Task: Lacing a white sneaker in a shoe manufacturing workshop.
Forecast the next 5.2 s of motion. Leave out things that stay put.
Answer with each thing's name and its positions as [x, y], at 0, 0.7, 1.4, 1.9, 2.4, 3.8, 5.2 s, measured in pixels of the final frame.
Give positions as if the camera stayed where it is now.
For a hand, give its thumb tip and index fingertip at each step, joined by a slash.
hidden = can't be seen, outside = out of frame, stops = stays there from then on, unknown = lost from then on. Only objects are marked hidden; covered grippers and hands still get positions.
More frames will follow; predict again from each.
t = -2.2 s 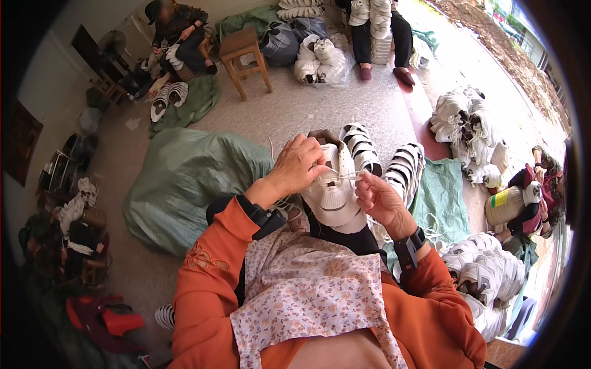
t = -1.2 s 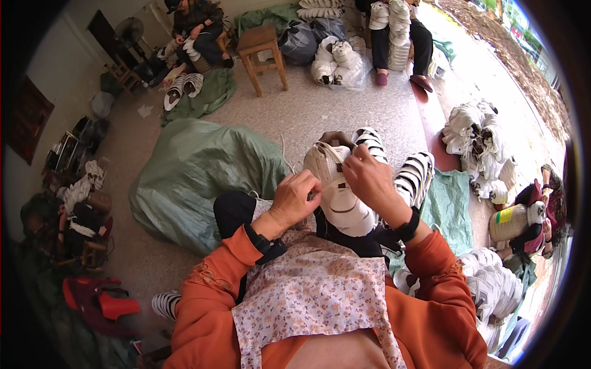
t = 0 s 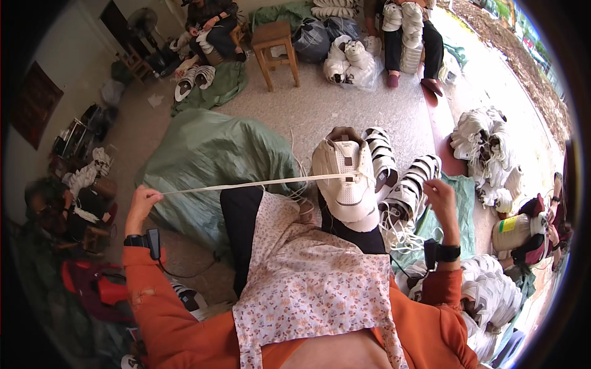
white sneaker with brown lining: [345, 182] [344, 181] [346, 181] [347, 182] [348, 183] [352, 188] [345, 169]
white shoelace: [323, 177] [305, 188] [334, 187] [334, 189] [339, 185] [344, 180] [383, 159]
left hand: [161, 197]/[160, 197] [140, 158]/[141, 149] [330, 175]/[327, 178] [335, 171]/[331, 178] [326, 177]/[336, 158] [338, 187]/[332, 174] [367, 186]/[372, 181]
right hand: [426, 188]/[424, 187] [347, 186]/[348, 181] [345, 191]/[344, 183] [345, 191]/[343, 183] [353, 169]/[350, 164] [352, 158]/[348, 155] [510, 97]/[504, 87]

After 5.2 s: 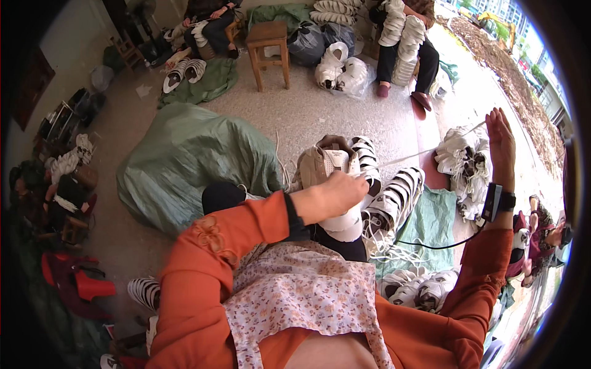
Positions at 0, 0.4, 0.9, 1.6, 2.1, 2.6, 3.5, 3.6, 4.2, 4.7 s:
white sneaker with brown lining: [332, 175] [332, 175] [332, 175] [332, 188] [336, 192] stops
white shoelace: [369, 170] [363, 173] [350, 178] [334, 179] [338, 183] [341, 185] [341, 182] [336, 173] [334, 178] [340, 182]
left hand: [352, 195]/[358, 190] [361, 203]/[360, 198] [365, 215]/[373, 206] [280, 166]/[279, 162] [345, 173]/[347, 170] [346, 179]/[349, 174] [341, 168]/[339, 167] [298, 126]/[297, 127] [275, 166]/[277, 154] [341, 170]/[333, 163]
right hand: [502, 119]/[497, 109] [500, 144]/[496, 136] [487, 155]/[483, 151] [357, 176]/[354, 180] [360, 179]/[360, 180] [360, 179]/[362, 155] [356, 176]/[360, 162] [356, 175]/[360, 163] [362, 172]/[360, 176] [355, 176]/[359, 177]

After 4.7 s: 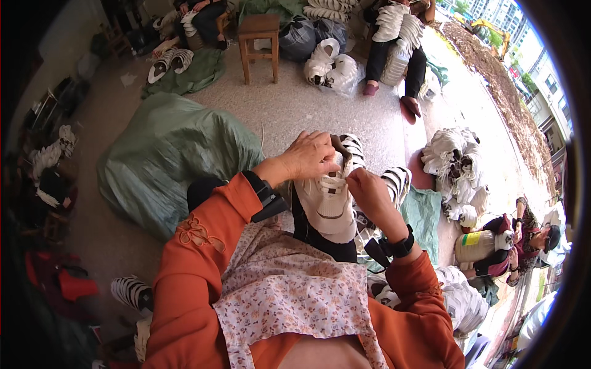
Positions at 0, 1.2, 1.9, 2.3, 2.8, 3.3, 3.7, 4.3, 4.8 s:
white shoelace: [332, 182] [331, 182] [335, 178] [332, 181] [303, 172] [318, 183] [319, 186] stops
left hand: [333, 170]/[325, 162] [318, 154]/[317, 145] [269, 187]/[263, 204] [100, 170]/[108, 173] [70, 165]/[80, 139] [306, 176]/[305, 183] [311, 187]/[306, 189] [313, 182]/[306, 188] [312, 182]/[319, 166]
right hand: [348, 176]/[351, 177] [350, 171]/[351, 163] [404, 157]/[395, 143] [440, 189]/[436, 188] [343, 189]/[339, 184] [328, 184]/[327, 186] [328, 187]/[325, 189] [328, 189]/[325, 192] [339, 170]/[335, 166]

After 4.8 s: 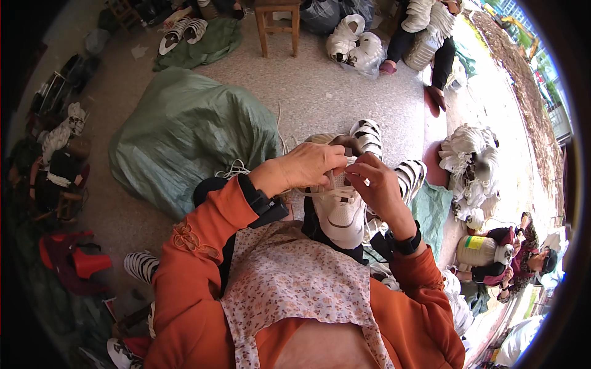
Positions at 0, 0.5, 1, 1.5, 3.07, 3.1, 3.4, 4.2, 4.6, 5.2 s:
white shoelace: [334, 191] [342, 194] [351, 181] [355, 183] [348, 183] [348, 182] [342, 186] [340, 190] [345, 192] [345, 194]
left hand: [326, 184]/[335, 169] [333, 185]/[331, 175] [338, 189]/[335, 186] [329, 199]/[336, 191] [126, 140]/[143, 137] [158, 135]/[176, 129] [328, 173]/[331, 168] [332, 176]/[330, 173] [340, 180]/[341, 176] [342, 180]/[347, 171]
right hand: [354, 176]/[351, 172] [348, 181]/[344, 176] [419, 145]/[414, 146] [510, 177]/[511, 173] [365, 192]/[366, 186] [365, 192]/[367, 187] [365, 191]/[367, 187] [357, 192]/[352, 207] [367, 187]/[359, 203] [363, 188]/[362, 182]

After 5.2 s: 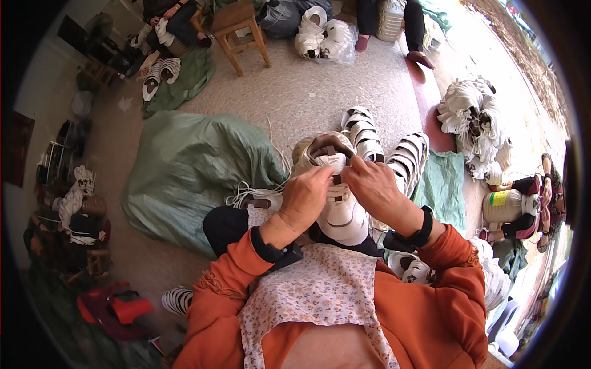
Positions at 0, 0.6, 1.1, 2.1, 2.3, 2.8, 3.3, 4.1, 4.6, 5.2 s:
white shoelace: [338, 194] [344, 178] [344, 187] [342, 187] [346, 182] [358, 174] [347, 187] [341, 188] stops
left hand: [330, 181]/[332, 171] [315, 165]/[314, 153] [316, 171]/[322, 148] [340, 165]/[337, 147] [326, 183]/[333, 158] [335, 168]/[343, 144] [335, 179]/[339, 142] [333, 181]/[337, 145] [335, 187]/[344, 150] [329, 184]/[344, 151]
right hand: [355, 183]/[352, 177] [417, 131]/[419, 134] [416, 158]/[415, 159] [371, 199]/[374, 203] [416, 182]/[407, 189] [501, 182]/[497, 175] [387, 180]/[382, 177] [352, 184]/[351, 183] [354, 185]/[351, 179] [354, 192]/[357, 188]

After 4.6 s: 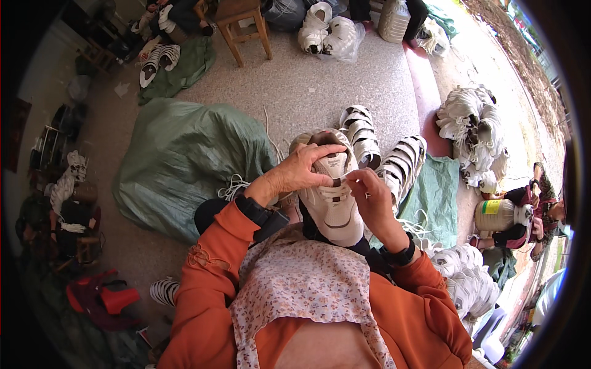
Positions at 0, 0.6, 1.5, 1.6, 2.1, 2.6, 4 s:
white shoelace: [338, 188] [335, 188] [334, 189] [334, 189] [333, 188] [319, 181] [336, 189]
left hand: [332, 185]/[343, 148] [327, 182]/[343, 150] [325, 187]/[322, 178] [325, 187]/[322, 178] [321, 181]/[318, 178] [153, 185]/[150, 183] [326, 180]/[326, 176]
right hand: [351, 185]/[349, 179] [351, 192]/[354, 188] [349, 187]/[345, 180] [349, 187]/[345, 180] [348, 189]/[348, 179] [370, 184]/[370, 180] [344, 179]/[346, 175]

